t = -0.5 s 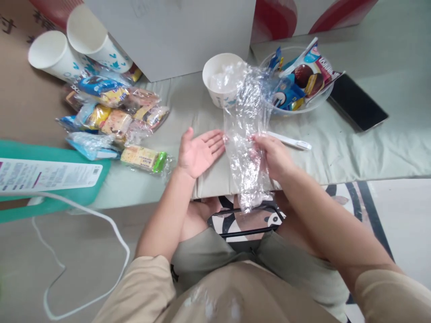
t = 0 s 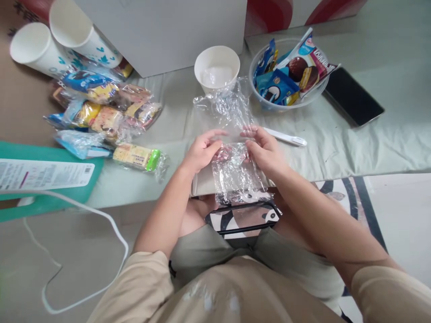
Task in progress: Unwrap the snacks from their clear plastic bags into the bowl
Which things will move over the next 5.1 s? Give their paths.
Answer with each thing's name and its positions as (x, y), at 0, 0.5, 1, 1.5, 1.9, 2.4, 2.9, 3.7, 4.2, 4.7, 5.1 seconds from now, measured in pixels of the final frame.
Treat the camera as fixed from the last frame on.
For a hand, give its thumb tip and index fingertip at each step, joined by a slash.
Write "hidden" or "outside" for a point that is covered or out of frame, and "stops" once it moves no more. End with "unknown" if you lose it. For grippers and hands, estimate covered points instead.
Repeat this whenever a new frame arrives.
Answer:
clear plastic wrapper: (234, 144) (232, 144) (229, 149) (224, 152) (230, 143) (236, 151) (235, 138) (236, 144) (188, 68) (206, 71) (216, 73)
left hand: (226, 142)/(228, 136) (212, 145)/(214, 145) (202, 141)/(212, 147) (214, 149)/(201, 125) (222, 142)/(222, 142) (211, 140)/(215, 145) (208, 135)/(202, 128) (241, 147)/(234, 133) (196, 84)/(191, 80) unknown
right hand: (243, 142)/(239, 132) (243, 137)/(248, 141) (240, 149)/(244, 150) (230, 154)/(237, 118) (239, 140)/(242, 133) (255, 136)/(253, 141) (242, 144)/(249, 140) (238, 141)/(244, 138) (258, 128)/(258, 129) (260, 125)/(260, 128) (248, 132)/(249, 133)

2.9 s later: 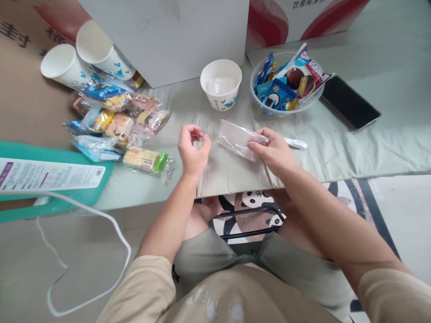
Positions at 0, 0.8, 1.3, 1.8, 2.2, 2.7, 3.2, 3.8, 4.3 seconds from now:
clear plastic wrapper: (239, 140) (240, 146) (195, 81) (210, 81) (220, 81) stops
clear plastic wrapper: (149, 161) (149, 161) (149, 161) (149, 161) (149, 161) (153, 163) (193, 167) (210, 139) (217, 145)
green-edged cracker packet: (145, 160) (145, 160) (145, 160) (145, 160) (145, 160) (143, 161) (205, 157) (215, 146) (216, 148)
green-edged cracker packet: hidden hidden hidden hidden hidden hidden (210, 167) (224, 142) (223, 144)
left hand: (213, 138)/(207, 132) (244, 149)/(237, 137) (203, 92)/(198, 89) unknown
right hand: (245, 146)/(252, 142) (242, 143)/(247, 140) (260, 131)/(260, 132) (262, 128)/(262, 131) (251, 135)/(252, 136) (239, 136)/(231, 133) (220, 160)/(222, 150) (227, 153)/(231, 145) (225, 151)/(230, 143)

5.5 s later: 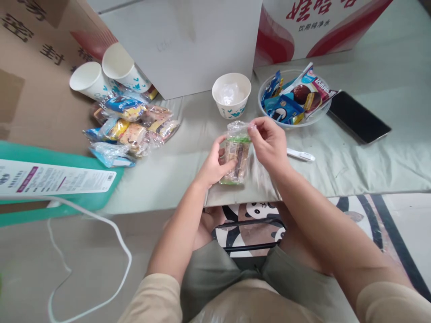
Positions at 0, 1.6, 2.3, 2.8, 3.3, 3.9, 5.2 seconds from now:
clear plastic wrapper: (236, 153) (228, 143) (228, 136) (199, 136) (233, 156) (227, 155) (216, 153)
green-edged cracker packet: (234, 160) (226, 142) (226, 134) (200, 135) (233, 156) (232, 157) (229, 159)
green-edged cracker packet: (242, 161) hidden hidden hidden hidden (232, 149) (229, 149)
white utility knife: (298, 154) (264, 156) (240, 145) (262, 144) (284, 150) (281, 149) (281, 149)
left hand: (236, 157)/(229, 136) (233, 156)/(232, 141) (226, 155)/(231, 148) (209, 145)/(197, 136) (222, 154)/(212, 138) (194, 157)/(189, 140) (192, 143)/(186, 130)
right hand: (248, 125)/(246, 129) (265, 156)/(260, 157) (241, 153)/(241, 163) (264, 152)/(262, 155) (258, 157)/(255, 143) (275, 151)/(269, 143) (245, 169)/(244, 171)

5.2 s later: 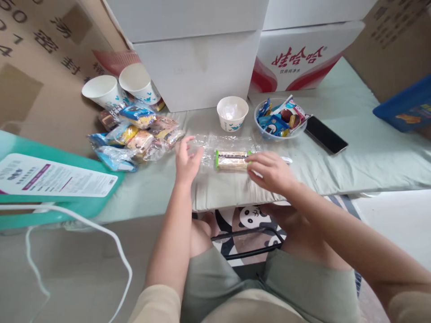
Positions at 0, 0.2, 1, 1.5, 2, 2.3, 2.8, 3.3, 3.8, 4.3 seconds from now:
clear plastic wrapper: (226, 156) (227, 160) (220, 160) (231, 168) (237, 169) (238, 169) (238, 169) (236, 169) stops
green-edged cracker packet: (233, 163) (235, 165) (238, 155) (281, 133) (287, 120) (281, 103) (278, 101) (268, 102) (257, 103) (284, 118)
green-edged cracker packet: (233, 155) (235, 157) (239, 151) (281, 125) (290, 112) (279, 123) (282, 120) (278, 116) (275, 113) (288, 124)
left hand: (201, 150)/(194, 139) (205, 151)/(197, 149) (204, 159)/(202, 159) (207, 159)/(204, 159) (212, 158)/(208, 159) (212, 157)/(209, 156) (213, 157)/(210, 157) (212, 157)/(208, 157) (209, 156)/(204, 158) (210, 155)/(208, 156)
right hand: (247, 171)/(246, 174) (246, 193)/(247, 196) (240, 160)/(236, 152) (285, 139)/(285, 137) (291, 125)/(290, 113) (280, 122)/(286, 109) (283, 114)/(282, 102) unknown

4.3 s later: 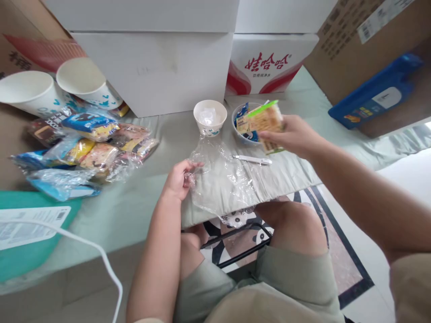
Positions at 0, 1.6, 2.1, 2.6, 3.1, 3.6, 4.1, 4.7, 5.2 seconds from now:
clear plastic wrapper: (221, 178) (222, 179) (220, 179) (222, 176) (223, 182) (231, 178) (231, 183) (224, 183) (214, 172)
green-edged cracker packet: (265, 126) (241, 122) stops
green-edged cracker packet: (269, 131) hidden (272, 133) (278, 132) stops
left hand: (193, 168)/(190, 169) (190, 167)/(184, 168) (188, 167)/(184, 167) (188, 166)/(183, 166) (182, 177)/(178, 171) (200, 185)/(208, 166) (210, 192)/(210, 172) (192, 174)/(192, 173) (193, 195)/(189, 197)

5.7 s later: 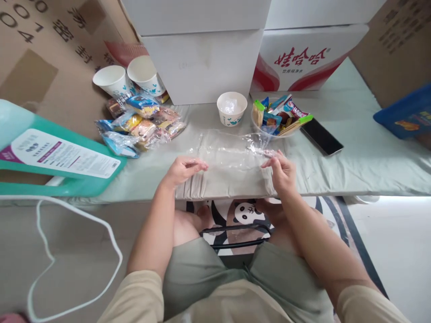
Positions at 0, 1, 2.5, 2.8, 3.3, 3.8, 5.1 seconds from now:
clear plastic wrapper: (230, 156) (231, 156) (227, 163) (229, 160) (236, 172) (232, 167) (230, 167)
left hand: (206, 167)/(205, 170) (204, 148)/(202, 155) (198, 143)/(200, 142) (204, 142)/(207, 141) (211, 148)/(217, 143) (211, 143)/(216, 141) (220, 154)/(220, 156)
right hand: (271, 156)/(263, 170) (267, 159)/(262, 154) (255, 172)/(257, 164) (253, 174)/(257, 166) (250, 168)/(252, 159) (237, 153)/(240, 153) (246, 152)/(241, 150)

